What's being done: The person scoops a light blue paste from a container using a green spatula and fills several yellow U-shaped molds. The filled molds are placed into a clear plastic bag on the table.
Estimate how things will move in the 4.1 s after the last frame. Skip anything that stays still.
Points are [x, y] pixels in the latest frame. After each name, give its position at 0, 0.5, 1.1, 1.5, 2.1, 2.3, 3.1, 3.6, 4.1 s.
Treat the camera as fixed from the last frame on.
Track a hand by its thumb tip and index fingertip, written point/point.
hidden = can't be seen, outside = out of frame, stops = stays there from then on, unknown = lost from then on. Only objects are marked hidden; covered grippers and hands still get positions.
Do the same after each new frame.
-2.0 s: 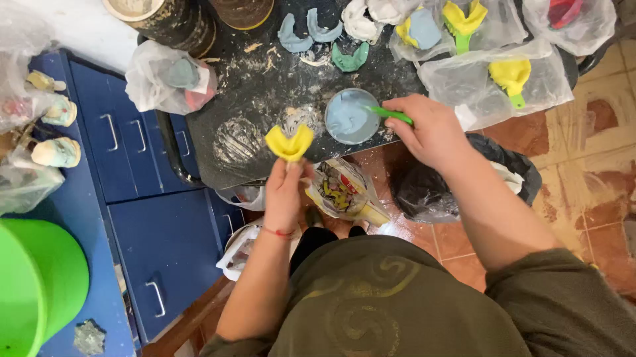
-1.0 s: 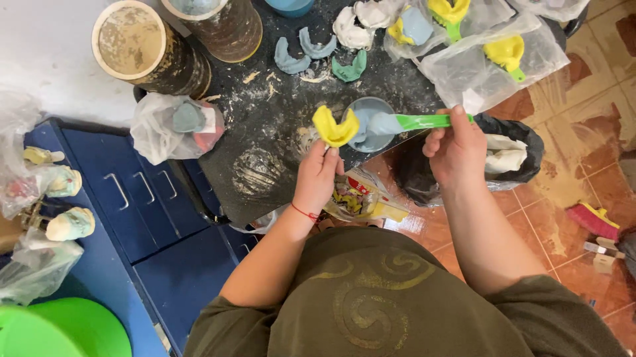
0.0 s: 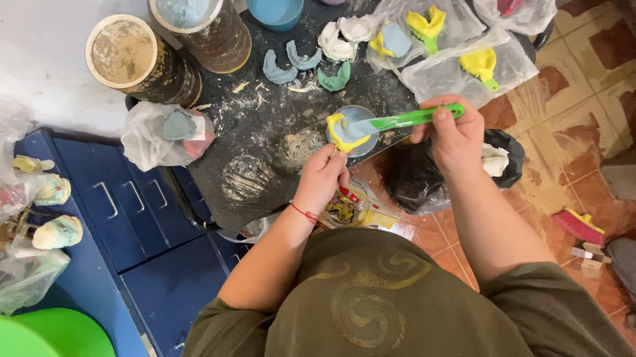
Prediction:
yellow U-shaped dental mold: [347, 135] [338, 134] [318, 151] [290, 144] [345, 152] [344, 152] [343, 153] [343, 152] [347, 149]
green spatula: [407, 119] [412, 115] [381, 123] [369, 126] [371, 117] [372, 117] [373, 121] [375, 120] [384, 122]
left hand: [341, 154]/[352, 160] [333, 152]/[346, 155] [312, 169]/[325, 171] [288, 163]/[301, 164] [339, 167]/[349, 174] [339, 167]/[349, 172] [338, 169]/[350, 173] [339, 168]/[351, 172] [341, 167]/[349, 163]
right hand: [440, 108]/[425, 104] [438, 107]/[429, 102] [381, 120]/[384, 113] [364, 129]/[365, 123] [375, 108]/[379, 106] [378, 107]/[381, 108] [375, 112]/[379, 112] [378, 114]/[381, 113] [385, 113]/[377, 116]

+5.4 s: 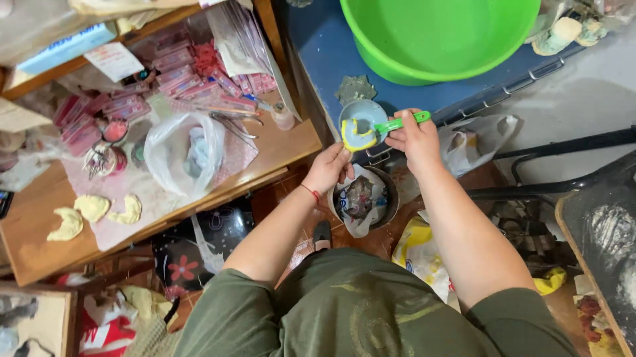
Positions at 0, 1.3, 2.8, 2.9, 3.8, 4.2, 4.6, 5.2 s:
small bowl of light blue paste: [364, 122] [368, 112] stops

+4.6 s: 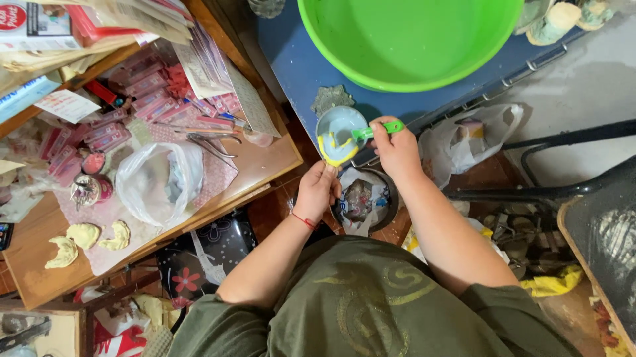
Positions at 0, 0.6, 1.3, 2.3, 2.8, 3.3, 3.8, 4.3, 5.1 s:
large green plastic basin: [409, 28] [409, 28] [409, 28] [409, 28] [409, 28] [409, 28] [409, 28] [412, 10] outside
right hand: [375, 124]/[372, 123] [375, 125]/[372, 124] [375, 124]/[371, 122] [378, 126]/[374, 124] [376, 126]/[372, 124] [376, 125]/[372, 123] [376, 125]/[372, 124] [481, 81]/[444, 65] [487, 19]/[443, 11]

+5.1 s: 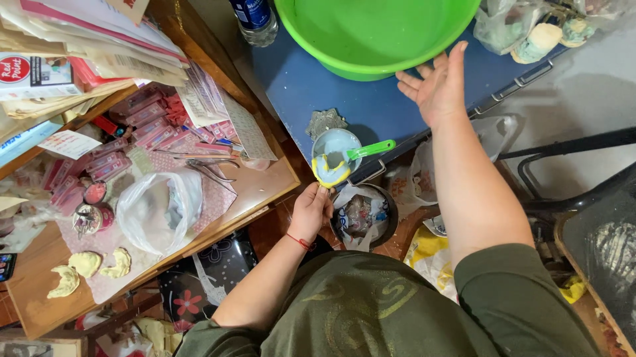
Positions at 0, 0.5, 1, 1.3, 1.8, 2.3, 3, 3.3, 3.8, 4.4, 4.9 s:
yellow U-shaped dental mold: [331, 173] [332, 172] [334, 169] [345, 165] stops
green spatula: [366, 151] [366, 151] [370, 146] [378, 137] stops
small bowl of light blue paste: [337, 151] [337, 151] [339, 150] [350, 144] stops
large green plastic basin: [376, 20] [376, 40] stops
left hand: [325, 187]/[331, 195] [325, 188]/[333, 195] [326, 184]/[334, 192] [338, 181]/[346, 185] stops
right hand: [468, 49]/[428, 39] [380, 151]/[380, 119] [365, 140]/[358, 123] [378, 135]/[377, 118] [379, 134]/[375, 127] stops

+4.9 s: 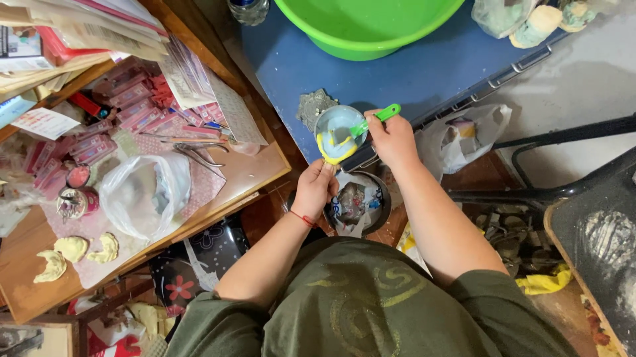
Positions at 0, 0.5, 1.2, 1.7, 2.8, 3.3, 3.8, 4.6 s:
yellow U-shaped dental mold: [337, 149] [335, 147] [335, 145] [340, 146] [313, 139] [309, 138] [332, 141] [328, 138]
green spatula: [371, 121] [367, 121] [368, 141] [364, 138] [368, 133] [379, 128] [384, 129] [392, 130]
left hand: [329, 165]/[339, 171] [326, 164]/[334, 171] [331, 162]/[340, 169] [333, 164]/[343, 171] [311, 156]/[322, 156] [308, 156]/[318, 160] [325, 158]/[337, 164] [321, 158]/[334, 163]
right hand: [371, 121]/[365, 116] [367, 122]/[362, 113] [371, 137]/[366, 130] [361, 138]/[365, 129] [373, 134]/[369, 128] [405, 117]/[389, 122] [389, 134]/[391, 120] [394, 139]/[398, 127]

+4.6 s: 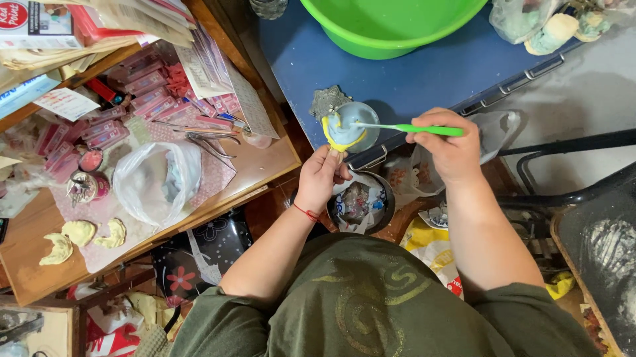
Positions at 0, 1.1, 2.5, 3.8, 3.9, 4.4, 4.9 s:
yellow U-shaped dental mold: [343, 134] [334, 129] [341, 128] [326, 130] [328, 130] [325, 131] [335, 127]
green spatula: [409, 128] [394, 139] [398, 123] [379, 136] [378, 140] [390, 145] [403, 125]
left hand: [335, 153]/[347, 159] [330, 148]/[341, 150] [335, 148]/[346, 151] [323, 149]/[332, 149] [324, 148]/[335, 148] [323, 149]/[333, 147] [337, 148]/[347, 145]
right hand: [410, 137]/[415, 125] [399, 150]/[402, 137] [407, 128]/[406, 116] [376, 139]/[371, 130] [377, 146]/[374, 135] [406, 136]/[398, 138] [431, 126]/[424, 118]

